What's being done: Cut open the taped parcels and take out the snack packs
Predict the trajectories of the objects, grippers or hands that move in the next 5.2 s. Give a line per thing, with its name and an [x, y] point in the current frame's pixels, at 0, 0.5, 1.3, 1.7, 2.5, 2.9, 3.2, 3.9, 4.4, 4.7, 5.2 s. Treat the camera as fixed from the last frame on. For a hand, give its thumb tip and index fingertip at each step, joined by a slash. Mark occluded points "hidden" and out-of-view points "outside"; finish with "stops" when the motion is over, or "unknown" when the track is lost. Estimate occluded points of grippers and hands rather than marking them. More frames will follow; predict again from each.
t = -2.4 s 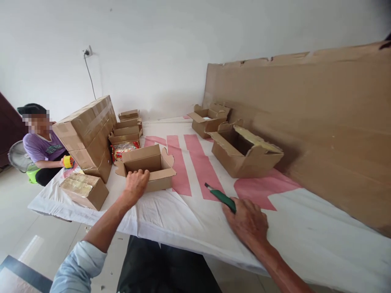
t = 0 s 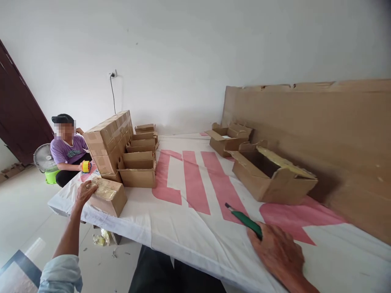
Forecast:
green utility knife: [247, 221] [248, 223] [252, 232] [252, 232] [252, 232] [246, 219] [253, 222] [191, 203] [188, 213] [170, 214] [162, 213]
cardboard parcel with shiny tape: [106, 196] [156, 210] [159, 212] [160, 213] [161, 213] [158, 208] [163, 211] [164, 215] [166, 218] [166, 221] [166, 222]
left hand: [96, 185]/[93, 182] [131, 204]/[129, 195] [134, 208]/[134, 203] [135, 210]/[133, 209] [137, 209]/[140, 207] [138, 203]/[140, 200] [141, 210]/[144, 203] [141, 215]/[146, 210] [144, 225]/[146, 212] [144, 229]/[147, 213] [144, 230]/[148, 213]
right hand: [251, 227]/[251, 227] [253, 228]/[254, 225] [185, 209]/[182, 201] [187, 213]/[185, 204] [187, 212]/[185, 204] [224, 211]/[222, 204] [256, 227]/[259, 231] [199, 205]/[193, 207] [194, 212]/[192, 216] [178, 215]/[174, 217] [170, 214]/[164, 216]

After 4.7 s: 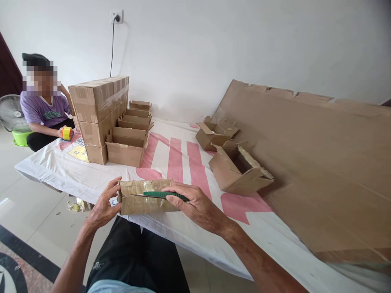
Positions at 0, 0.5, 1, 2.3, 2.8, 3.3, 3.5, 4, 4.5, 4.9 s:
green utility knife: [161, 195] [154, 194] [147, 193] [146, 190] [153, 192] [154, 193] [155, 192] [172, 189] [196, 193] [215, 196]
cardboard parcel with shiny tape: [147, 198] [148, 199] [146, 199] [145, 197] [147, 196] [148, 195] [147, 196] [156, 196] stops
right hand: [166, 195]/[159, 196] [159, 194]/[151, 194] [153, 192]/[150, 199] [147, 190]/[153, 193] [155, 191]/[161, 196] [157, 193]/[164, 198] [158, 192]/[163, 196] [175, 189]/[177, 193] [200, 193]/[210, 201] [218, 195]/[224, 204]

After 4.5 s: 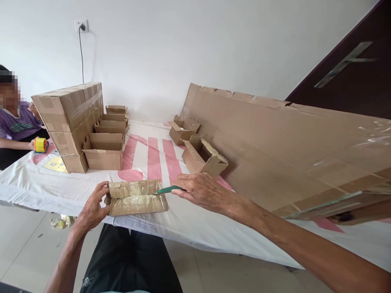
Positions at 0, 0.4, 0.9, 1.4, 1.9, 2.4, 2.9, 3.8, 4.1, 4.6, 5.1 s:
green utility knife: [169, 190] [183, 189] [179, 184] [146, 191] [147, 192] [183, 185] [185, 197] [200, 205] stops
left hand: [109, 206]/[117, 193] [110, 205]/[118, 192] [112, 208]/[120, 191] [114, 208]/[122, 195] [113, 209]/[121, 195] [115, 205]/[119, 190] [119, 206]/[113, 175] [115, 190]/[113, 176] [118, 195]/[113, 174] [116, 191]/[113, 174] [106, 179]/[109, 169]
right hand: [173, 188]/[182, 195] [186, 188]/[192, 195] [183, 184]/[184, 191] [151, 192]/[152, 194] [152, 190]/[158, 195] [188, 182]/[195, 190] [188, 203]/[186, 199] [146, 169]/[148, 171] [141, 166]/[146, 171] [143, 169]/[145, 169] [147, 191]/[143, 171]

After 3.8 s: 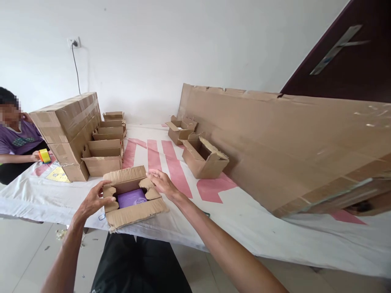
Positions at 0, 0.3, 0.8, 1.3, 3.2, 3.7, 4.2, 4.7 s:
left hand: [115, 198]/[113, 183] [118, 202]/[113, 181] [117, 198]/[113, 181] [105, 187]/[108, 176] unknown
right hand: [145, 173]/[147, 175] [140, 171]/[146, 176] [143, 174]/[145, 174] [148, 196]/[142, 176] [141, 195]/[132, 192] [155, 195]/[150, 198] [142, 197]/[144, 202] [140, 201]/[142, 197]

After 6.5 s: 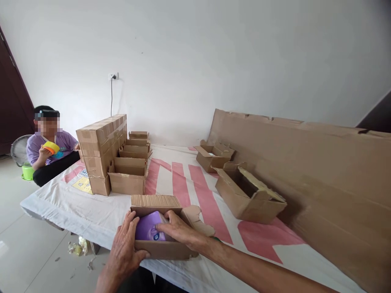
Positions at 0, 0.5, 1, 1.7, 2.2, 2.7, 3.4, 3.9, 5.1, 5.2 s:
cardboard parcel with shiny tape: [162, 231] [164, 232] [179, 241] stops
purple snack pack: [152, 228] [168, 214] [167, 209] [162, 206] [160, 206] [152, 195] [150, 185] [149, 185] [150, 183] [150, 181]
left hand: [139, 253]/[141, 218] [141, 246]/[135, 206] [154, 231]/[144, 189] [147, 201]/[139, 185] [146, 204]/[138, 194] [145, 197]/[138, 188] [141, 197]/[142, 186] [139, 195]/[143, 187] [139, 192]/[142, 187] [140, 191]/[143, 185]
right hand: [156, 225]/[162, 220] [173, 209]/[177, 199] [177, 207]/[173, 193] [178, 204]/[170, 193] [171, 210]/[166, 192] [163, 185]/[156, 171] [160, 182]/[155, 177] [160, 183]/[155, 179] [158, 180]/[155, 178] [158, 180]/[155, 176]

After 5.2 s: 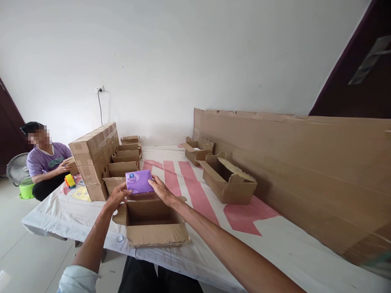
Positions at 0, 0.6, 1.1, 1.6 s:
cardboard parcel with shiny tape: [153, 221] [153, 221] [153, 221] [162, 223]
purple snack pack: [139, 181] [143, 179] [143, 178] [165, 175]
left hand: [133, 192]/[136, 186] [135, 188]/[136, 176] [136, 187]/[137, 177] [137, 213]/[143, 205]
right hand: [148, 180]/[146, 177] [148, 181]/[146, 172] [147, 181]/[147, 173] [169, 178]/[170, 173]

